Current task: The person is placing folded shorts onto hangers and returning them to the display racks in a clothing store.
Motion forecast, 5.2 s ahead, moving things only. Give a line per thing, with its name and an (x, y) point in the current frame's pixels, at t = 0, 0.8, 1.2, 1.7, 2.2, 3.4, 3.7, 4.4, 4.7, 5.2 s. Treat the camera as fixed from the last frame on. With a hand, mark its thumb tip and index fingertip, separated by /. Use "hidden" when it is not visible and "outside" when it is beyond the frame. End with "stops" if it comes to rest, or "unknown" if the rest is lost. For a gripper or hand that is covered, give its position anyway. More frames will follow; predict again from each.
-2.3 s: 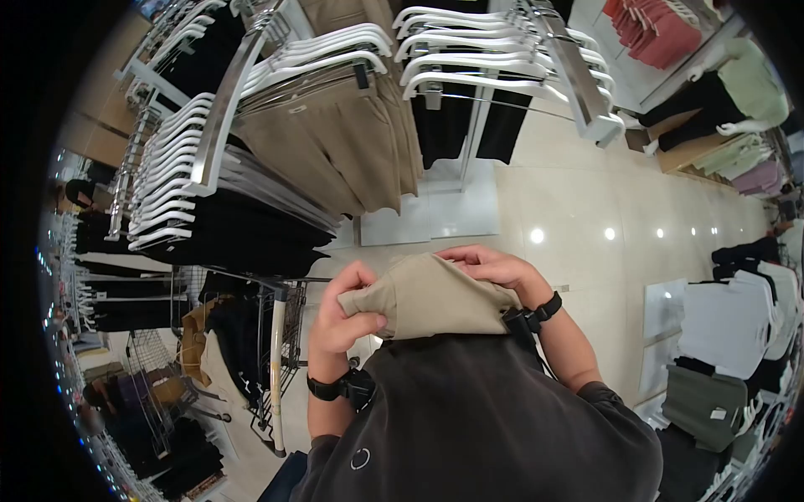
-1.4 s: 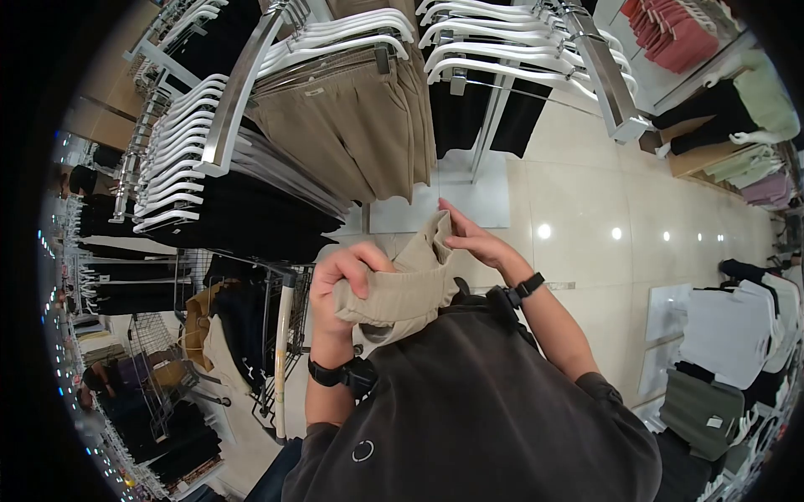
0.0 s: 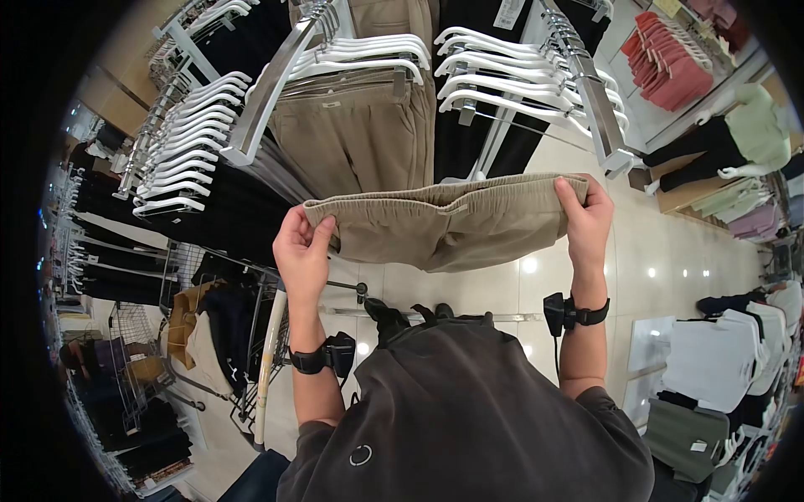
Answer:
khaki elastic-waist shorts: (442, 228) (423, 225) (407, 231) (385, 249) (380, 258) (436, 226) (442, 228) (445, 232) (446, 242) (442, 239)
left hand: (331, 216)/(323, 207) (315, 213)/(301, 211) (308, 218)/(290, 213) (320, 235)/(296, 227) (300, 233)/(274, 229) (323, 208)/(316, 195) (329, 208)/(324, 196) (328, 218)/(323, 208) (331, 226)/(325, 212) (326, 226)/(319, 214)
right hand: (560, 180)/(557, 181) (547, 179)/(539, 166) (513, 220)/(516, 197) (488, 247)/(495, 231) (500, 250)/(511, 248) (559, 197)/(560, 182) (564, 198)/(566, 184) (558, 204)/(555, 189) (544, 204)/(539, 189) (548, 202)/(545, 187)

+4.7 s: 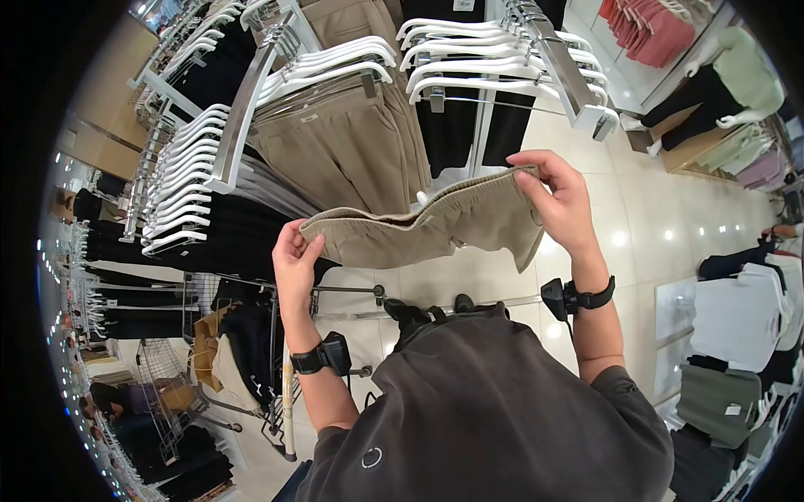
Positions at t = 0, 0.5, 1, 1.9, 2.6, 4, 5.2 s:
khaki elastic-waist shorts: (430, 232) (425, 230) (431, 255) (430, 241) (426, 224) (383, 241) (419, 241)
left hand: (321, 235)/(314, 222) (316, 235)/(308, 225) (444, 253)/(436, 225) (417, 253)/(407, 248) (342, 212)/(344, 208) (362, 190)/(354, 186) (350, 217)/(362, 213)
right hand: (520, 177)/(513, 163) (525, 175)/(520, 160) (438, 230)/(421, 218) (456, 248)/(455, 233) (501, 185)/(505, 197) (513, 217)/(500, 203) (515, 184)/(505, 186)

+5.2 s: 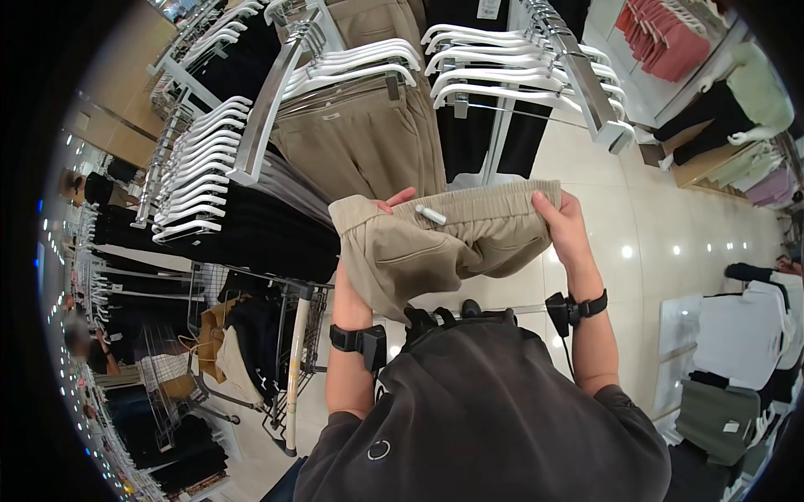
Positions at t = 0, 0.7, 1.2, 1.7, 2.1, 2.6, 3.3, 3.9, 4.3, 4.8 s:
khaki elastic-waist shorts: (440, 243) (445, 242) (447, 247) (433, 251) (434, 259) (395, 245) (405, 240) (424, 231) (484, 257) (499, 274)
left hand: (374, 216)/(386, 213) (375, 222)/(390, 218) (378, 227)/(394, 225) (399, 234)/(412, 238) (407, 219)/(406, 210) (331, 212)/(337, 217) (281, 220)/(287, 220) (346, 213)/(349, 213) (476, 262)/(468, 254) (474, 288)/(473, 258)
right hand: (535, 193)/(525, 194) (538, 188)/(529, 187) (539, 191)/(530, 190) (530, 194)/(528, 181) (485, 271)/(479, 234) (456, 276)/(453, 256) (555, 230)/(555, 235) (573, 234)/(573, 234) (494, 267)/(494, 210) (530, 255)/(541, 246)

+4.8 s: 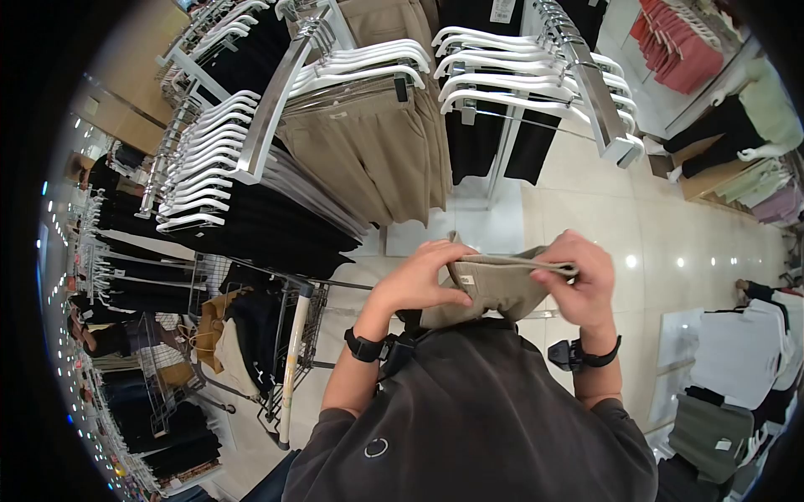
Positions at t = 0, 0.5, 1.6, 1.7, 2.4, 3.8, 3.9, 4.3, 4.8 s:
khaki elastic-waist shorts: (496, 286) (536, 264) (513, 245) (505, 248) (453, 268) (439, 219) (441, 216) (448, 218) (473, 227)
white clip hanger: (550, 107) (550, 107) (550, 107) (550, 107) (550, 107) (519, 118) (522, 117) (517, 114) (530, 130)
left hand: (472, 297)/(472, 268) (449, 277)/(445, 260) (423, 228)/(420, 220) (428, 235)/(426, 227) (423, 260)/(425, 248) (416, 165)/(410, 157) (417, 166)/(412, 158) (422, 152)/(414, 147) (434, 150)/(429, 142)
right hand: (529, 271)/(540, 263) (619, 222)/(624, 223) (600, 222)/(602, 226) (587, 227)/(590, 230) (514, 171)/(520, 145) (451, 119)/(465, 116) (452, 118)/(465, 116) (449, 114)/(459, 111) (449, 135)/(454, 115)

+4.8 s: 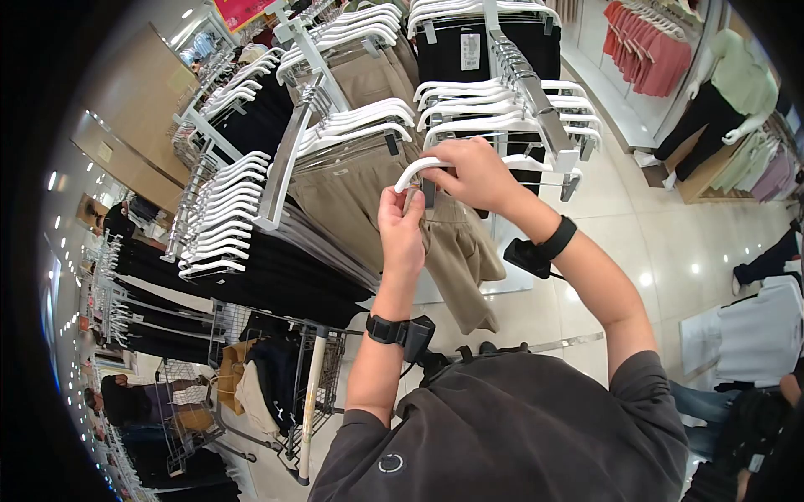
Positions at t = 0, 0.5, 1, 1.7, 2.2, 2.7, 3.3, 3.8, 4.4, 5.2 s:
khaki elastic-waist shorts: (459, 254) (445, 248) (458, 259) (507, 249) (534, 250) (596, 271) (590, 273) (593, 276) (585, 278) (494, 234)
white clip hanger: (496, 163) (509, 180) (517, 195) (524, 177) (552, 180) (584, 186) (585, 199) (582, 200) (568, 194) (520, 181)
left hand: (418, 192)/(413, 186) (419, 194)/(416, 191) (419, 198)/(420, 196) (436, 197)/(432, 194) (462, 197)/(438, 186) (661, 221)/(659, 198) (657, 224)/(648, 214) (655, 229)/(648, 217) (646, 230)/(643, 211) (426, 304)/(426, 298)
right hand: (427, 178)/(430, 160) (512, 225)/(509, 227) (502, 229)/(498, 229) (591, 228)/(595, 211) (616, 234)/(626, 216) (640, 250)/(646, 239) (651, 253)/(655, 247) (659, 257)/(660, 254) (649, 244)/(649, 246) (550, 190)/(558, 176)

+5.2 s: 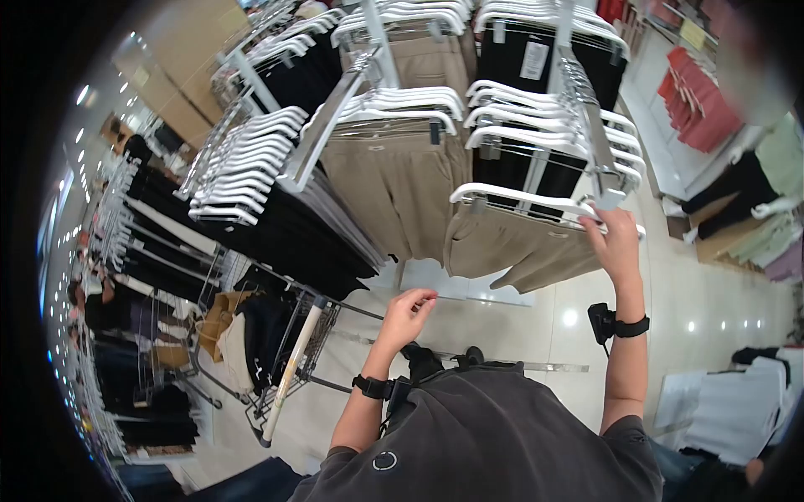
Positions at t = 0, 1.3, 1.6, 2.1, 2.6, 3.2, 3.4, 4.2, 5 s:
khaki elastic-waist shorts: (515, 248) (410, 231) (398, 203) (400, 196) (394, 201) stops
white clip hanger: (555, 203) (392, 136) (377, 117) stops
beige elastic-waist shorts: hidden (221, 349) (221, 349) (221, 349) (221, 349) (221, 349) (221, 349) (273, 322) (416, 310)
left hand: (432, 302)/(433, 295) (351, 314)/(347, 300) (343, 315)/(339, 302) (345, 319)/(342, 308) (359, 320)/(356, 310) (236, 354)/(217, 353) (250, 361)/(239, 364) (246, 346)/(243, 335) (384, 330)/(380, 305)
right hand: (584, 221)/(595, 210) (395, 137)/(416, 136) (360, 120)/(377, 118) (368, 126)/(381, 119) (482, 222)/(482, 207) (505, 332)/(507, 320) (496, 328)/(500, 315) (399, 335)/(402, 324) (402, 303)/(406, 291)

